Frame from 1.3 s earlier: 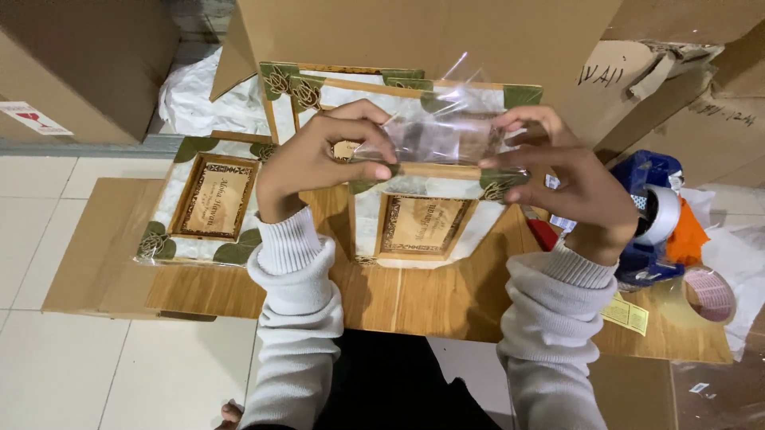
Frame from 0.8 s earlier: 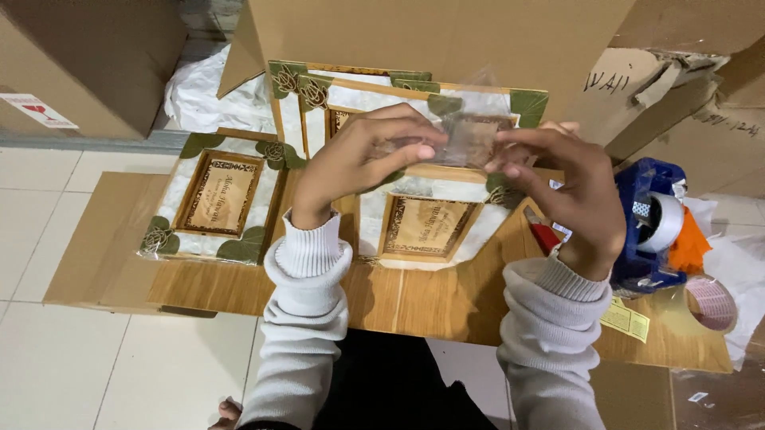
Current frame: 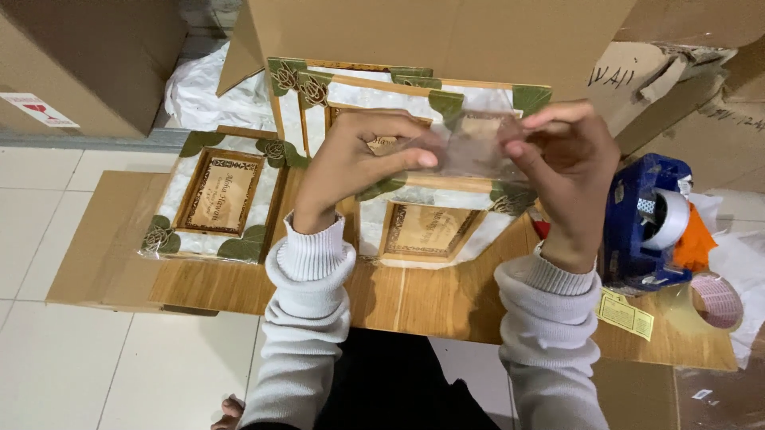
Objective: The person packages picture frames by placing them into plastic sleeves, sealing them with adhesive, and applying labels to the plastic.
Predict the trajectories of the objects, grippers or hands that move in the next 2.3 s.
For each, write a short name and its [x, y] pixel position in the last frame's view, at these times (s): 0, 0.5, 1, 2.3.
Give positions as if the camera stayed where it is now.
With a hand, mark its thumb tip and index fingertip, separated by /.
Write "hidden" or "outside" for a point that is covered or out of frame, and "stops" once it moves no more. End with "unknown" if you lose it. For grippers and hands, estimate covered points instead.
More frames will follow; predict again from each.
picture frame in clear plastic sleeve: [435, 222] [434, 224] [433, 222] [420, 332]
left hand: [437, 165]/[442, 144] [439, 145]/[452, 107] [445, 151]/[435, 135] outside
right hand: [507, 141]/[531, 124] [501, 151]/[505, 125] [501, 143]/[504, 138] outside/[463, 422]

